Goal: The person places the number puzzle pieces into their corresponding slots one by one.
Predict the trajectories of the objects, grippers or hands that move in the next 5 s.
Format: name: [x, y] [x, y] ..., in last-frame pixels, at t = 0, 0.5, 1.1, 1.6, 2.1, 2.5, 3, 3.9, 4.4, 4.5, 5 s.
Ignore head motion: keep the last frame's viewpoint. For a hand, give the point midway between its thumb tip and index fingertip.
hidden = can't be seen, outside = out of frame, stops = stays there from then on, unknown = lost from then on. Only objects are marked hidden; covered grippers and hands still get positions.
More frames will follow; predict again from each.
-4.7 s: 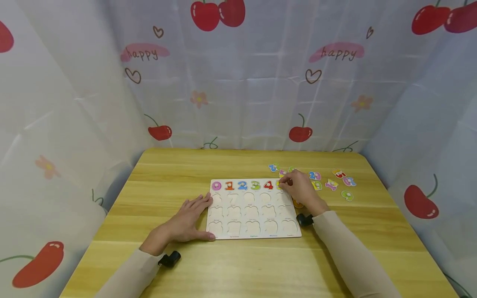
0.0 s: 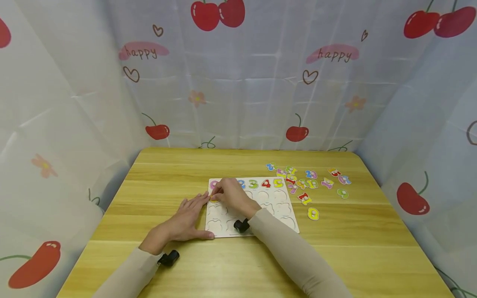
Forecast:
pink number 7 puzzle piece: [293, 189] [293, 189] [293, 189] [293, 189] [293, 189] [293, 189] [292, 189] [248, 191] [233, 197] stops
right hand: [214, 197] [214, 197] [217, 196] [235, 190] [285, 182] [294, 188] [293, 186] [250, 191] [236, 196] stops

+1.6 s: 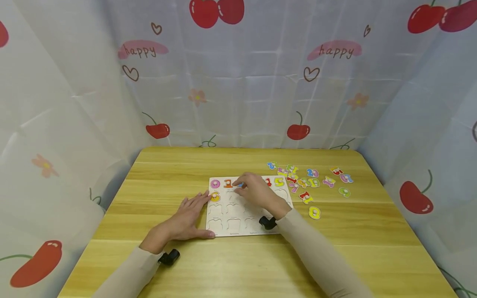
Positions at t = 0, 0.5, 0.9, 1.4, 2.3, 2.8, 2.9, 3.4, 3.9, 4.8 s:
pink number 7 puzzle piece: [294, 188] [294, 188] [294, 188] [293, 189] [249, 190] [234, 196] stops
right hand: [236, 189] [286, 181] [296, 187] [294, 185] [251, 190] [236, 196] [235, 196] [234, 195] [234, 195] [271, 193]

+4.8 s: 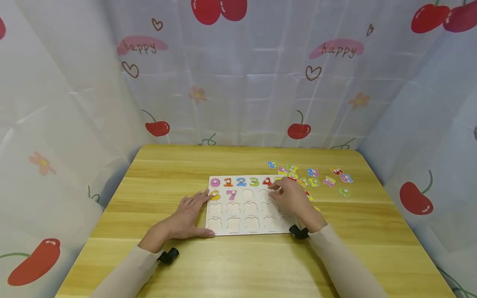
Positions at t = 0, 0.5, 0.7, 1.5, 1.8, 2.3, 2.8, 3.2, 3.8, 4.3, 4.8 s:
yellow number 8 puzzle piece: [314, 213] [314, 213] [314, 213] [312, 212] [304, 205] [271, 196] [247, 195] stops
right hand: [271, 193] [309, 207] [310, 210] [312, 210] [304, 204] [273, 196] [249, 195] [247, 194] [247, 195] [264, 191] [309, 183]

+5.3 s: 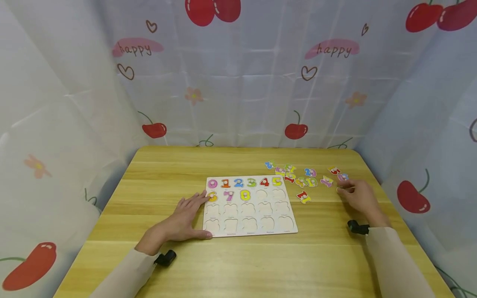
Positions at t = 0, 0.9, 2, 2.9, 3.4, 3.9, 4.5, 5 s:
green number 9 puzzle piece: [342, 191] [328, 188] [265, 195] stops
right hand: [339, 187] [330, 188] [266, 196] [263, 195] [262, 195] [265, 196] [275, 196] [289, 190]

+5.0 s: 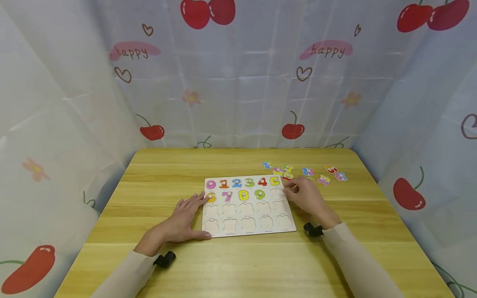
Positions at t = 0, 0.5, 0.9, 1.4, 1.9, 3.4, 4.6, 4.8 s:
blue and pink number 10 puzzle piece: [341, 176] [341, 176] [341, 177] [339, 180] [328, 176] [278, 190] stops
right hand: [287, 190] [319, 177] [336, 177] [338, 181] [330, 178] [280, 193] stops

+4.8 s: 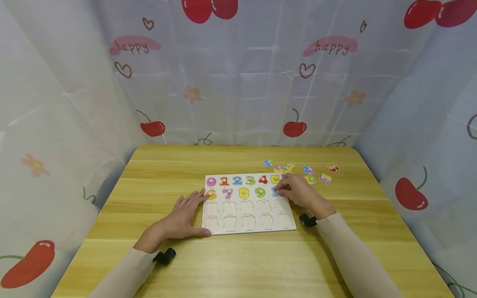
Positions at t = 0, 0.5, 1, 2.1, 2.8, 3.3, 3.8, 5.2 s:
red and yellow number 11 puzzle piece: hidden hidden hidden [301, 195] [297, 198] [258, 198] [217, 207] [212, 209]
right hand: [278, 192] [279, 192] [280, 193] [303, 192] [300, 198] [260, 199] [218, 207] [229, 201]

